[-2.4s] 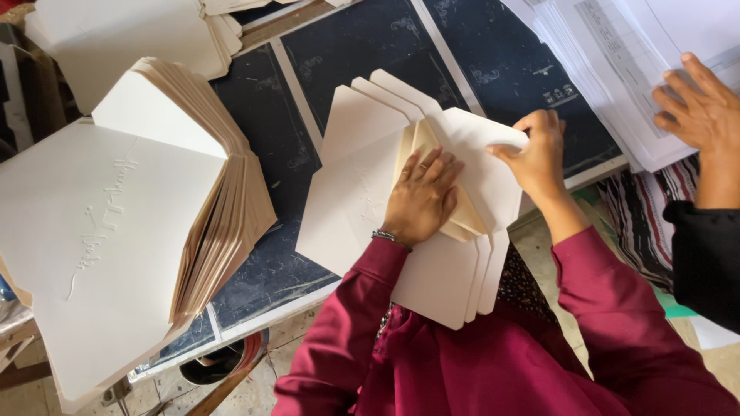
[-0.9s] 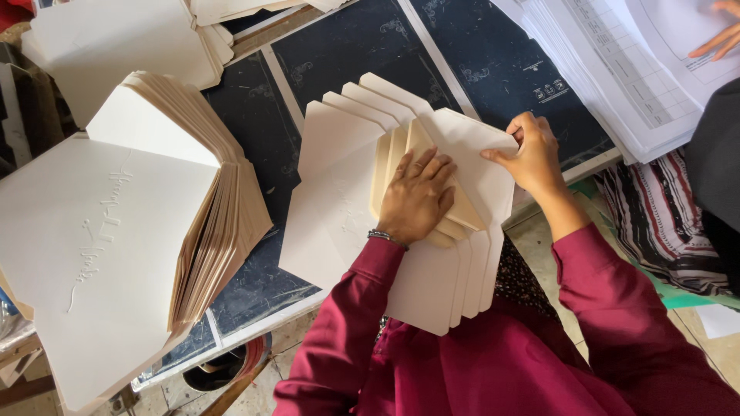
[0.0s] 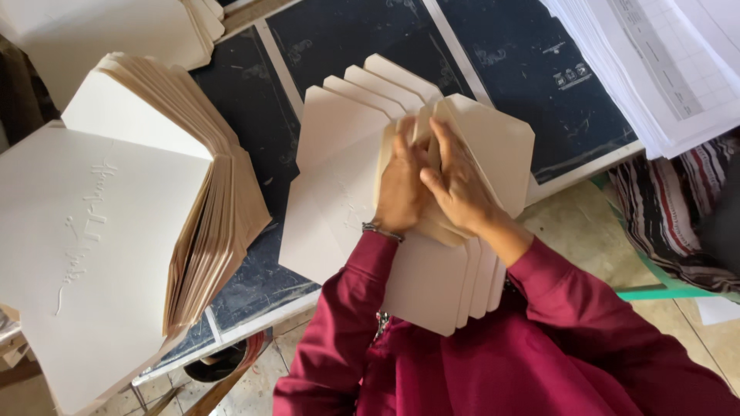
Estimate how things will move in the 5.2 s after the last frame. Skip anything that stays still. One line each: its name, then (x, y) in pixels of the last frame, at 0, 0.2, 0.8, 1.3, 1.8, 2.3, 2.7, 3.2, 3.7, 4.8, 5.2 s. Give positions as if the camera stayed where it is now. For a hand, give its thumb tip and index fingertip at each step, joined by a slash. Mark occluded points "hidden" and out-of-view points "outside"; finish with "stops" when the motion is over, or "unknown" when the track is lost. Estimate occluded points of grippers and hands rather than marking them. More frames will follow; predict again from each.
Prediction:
stack of cream envelope blanks: (399, 199) (400, 201) (394, 205) (393, 206) (392, 204) (389, 209) (385, 211) (389, 202) (388, 205) (383, 214) (382, 210)
left hand: (432, 167)/(419, 124) (447, 175)/(448, 136) (463, 193)/(466, 173) (456, 185)/(456, 148) (460, 186)/(482, 164) (464, 194)/(468, 174) (465, 196)/(471, 168) (436, 169)/(429, 129) (441, 179)/(468, 151) (466, 200)/(468, 176) (445, 179)/(443, 143)
right hand: (426, 180)/(437, 132) (456, 149)/(452, 126) (495, 155)/(526, 133) (480, 145)/(462, 118) (482, 148)/(509, 118) (496, 160)/(527, 138) (522, 120)/(513, 104) (429, 187)/(443, 129) (595, 120)/(580, 77) (499, 137)/(519, 128) (462, 165)/(451, 126)

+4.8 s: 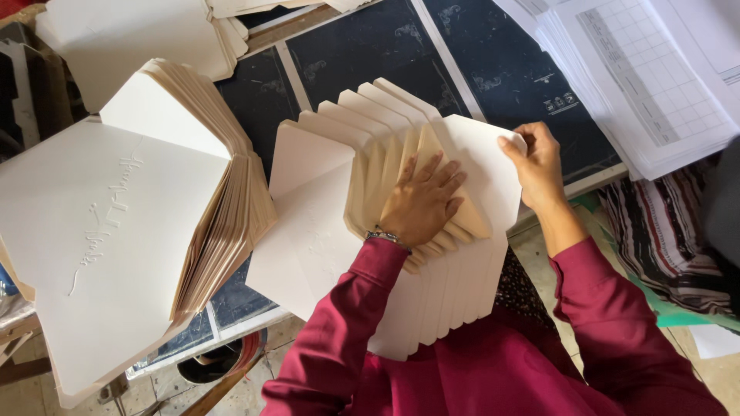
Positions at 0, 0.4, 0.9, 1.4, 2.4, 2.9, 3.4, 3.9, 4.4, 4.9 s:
left hand: (463, 206)/(465, 184) (443, 184)/(442, 152) (471, 191)/(483, 180) (475, 204)/(473, 187) (433, 189)/(432, 147) (480, 203)/(480, 189) (467, 205)/(466, 194) (461, 210)/(466, 186) (432, 186)/(421, 147) (379, 210)/(387, 201)
right hand: (495, 149)/(513, 142) (459, 170)/(450, 136) (489, 164)/(517, 135) (490, 175)/(518, 151) (438, 183)/(444, 140) (486, 178)/(515, 149) (485, 176)/(514, 150) (481, 145)/(466, 126) (430, 178)/(432, 142) (508, 175)/(490, 175)

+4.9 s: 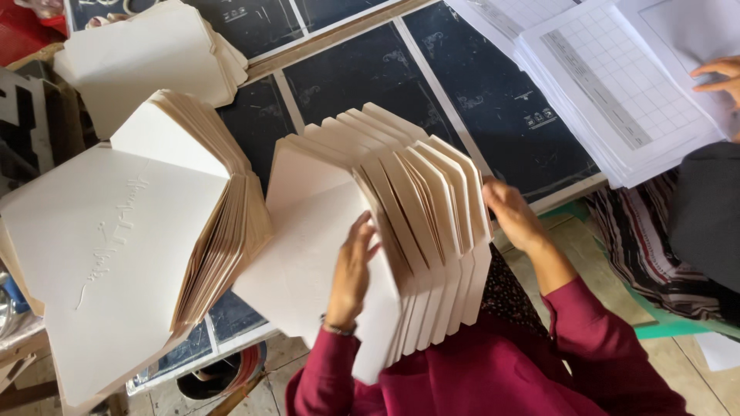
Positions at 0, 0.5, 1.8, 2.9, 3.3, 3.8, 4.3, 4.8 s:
stack of cream envelope blanks: (368, 237) (419, 208) (423, 181) (433, 188) (423, 165) (410, 177) (418, 208) (406, 201)
bundle of embossed envelope blanks: (123, 240) (123, 240) (221, 157) hidden hidden hidden hidden hidden
left hand: (365, 223)/(374, 215) (439, 224)/(435, 196) (177, 55)/(116, 24) (368, 171)/(350, 164) (324, 191)/(296, 146) (320, 181)/(298, 145) (314, 186)/(299, 163) (345, 242)/(326, 230)
right hand: (490, 189)/(475, 189) (484, 188)/(488, 172) (481, 167)/(487, 154) (489, 186)/(513, 163) (535, 235)/(537, 163) (515, 205)/(509, 154) (488, 199)/(502, 159) (489, 199)/(503, 170)

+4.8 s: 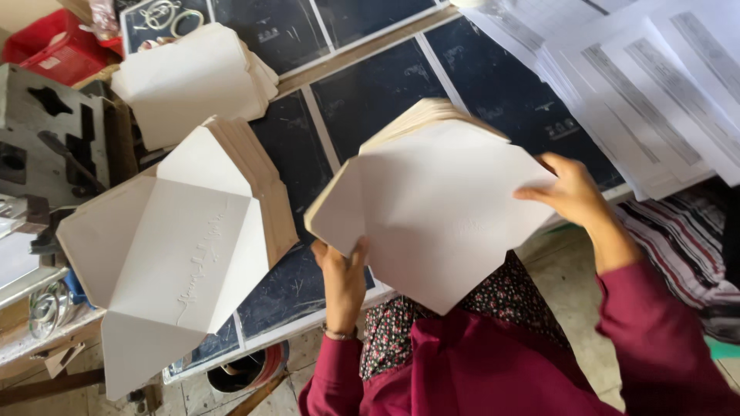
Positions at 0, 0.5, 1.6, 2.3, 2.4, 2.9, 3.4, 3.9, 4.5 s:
stack of cream envelope blanks: (430, 206) (437, 223) (431, 212) (427, 211) (429, 215) (426, 219) (423, 218) stops
left hand: (369, 245)/(352, 233) (375, 257)/(350, 256) (490, 231)/(495, 197) (447, 198)/(455, 177) (462, 209)/(471, 185) (490, 225)/(501, 209) (482, 226)/(493, 198) (455, 198)/(462, 170) (503, 223)/(507, 206)
right hand: (515, 204)/(530, 175) (531, 190)/(550, 171) (542, 167)/(531, 163) (442, 212)/(462, 179) (455, 203)/(464, 176) (528, 204)/(566, 189) (550, 163)/(522, 162) (444, 219)/(461, 179) (523, 201)/(559, 187)

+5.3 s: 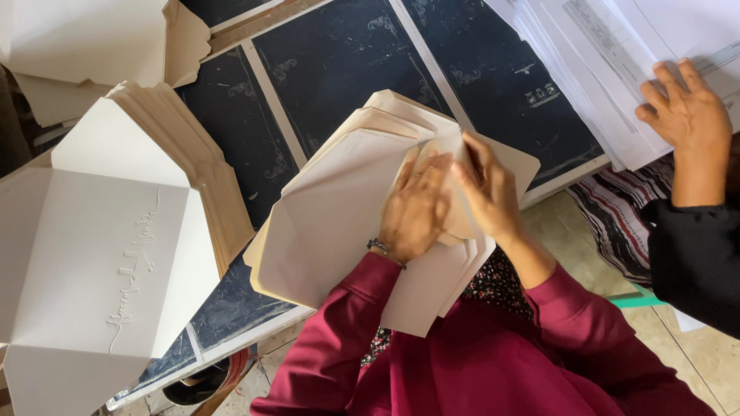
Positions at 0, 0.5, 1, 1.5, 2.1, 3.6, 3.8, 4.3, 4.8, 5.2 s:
stack of cream envelope blanks: (379, 213) (388, 210) (409, 207) (415, 203) (421, 210) (461, 212) (461, 212) (454, 218) (466, 214) (407, 209)
thick pile of embossed envelope blanks: (104, 257) (104, 257) (104, 257) (110, 254) (139, 244) outside stops
thin white tape roll: hidden hidden hidden hidden hidden outside outside outside (80, 79) (98, 215)
left hand: (445, 198)/(456, 162) (428, 191)/(432, 146) outside (12, 338)/(70, 310) (94, 319)/(112, 297) outside outside outside (91, 111)/(95, 105) (141, 241)/(119, 214)
right hand: (461, 173)/(467, 141) (427, 216)/(438, 161) (553, 162)/(542, 164) (540, 166)/(534, 174) (525, 175)/(522, 154) (567, 177)/(559, 164) (567, 177)/(556, 162) (564, 183)/(555, 168) (572, 174)/(563, 161) (521, 168)/(515, 162)

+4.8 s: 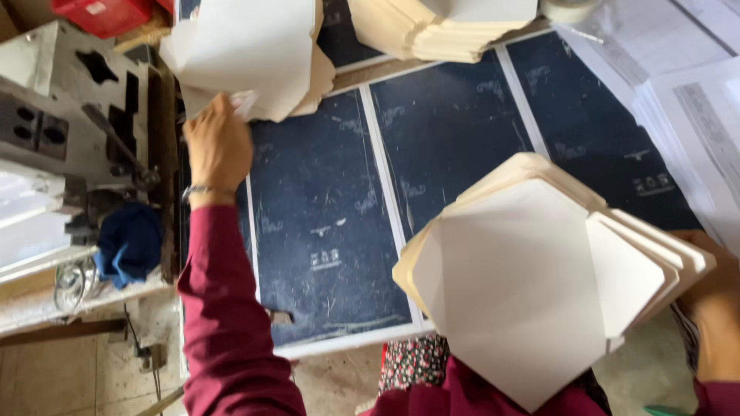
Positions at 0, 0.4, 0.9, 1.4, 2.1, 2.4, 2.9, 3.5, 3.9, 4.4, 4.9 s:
stack of cream envelope blanks: (538, 277) (477, 259) (469, 271) (499, 253) (470, 253) (470, 252) (465, 249) (458, 249) stops
thin stack of cream envelope blanks: hidden hidden hidden hidden (243, 196) (256, 209) (262, 207) stops
thin white tape roll: (237, 104) (226, 216) (220, 224) (220, 224) hidden hidden hidden hidden hidden hidden hidden
left hand: (236, 128)/(238, 123) (248, 243)/(237, 216) (368, 281)/(347, 249) (382, 289)/(346, 273) (202, 248)/(180, 239) (213, 256)/(170, 276) (534, 283)/(545, 251) (526, 278)/(540, 248) (491, 241)/(505, 217) (524, 266)/(543, 259) (518, 274)/(538, 247)
right hand: (671, 265)/(661, 247) (611, 246)/(605, 238) (600, 257)/(576, 267) (622, 269)/(644, 272) (568, 259)/(606, 232) (566, 261)/(609, 250) (569, 259)/(614, 242) (590, 224)/(555, 201) (481, 250)/(505, 221) (578, 253)/(613, 246) (609, 227)/(582, 218)

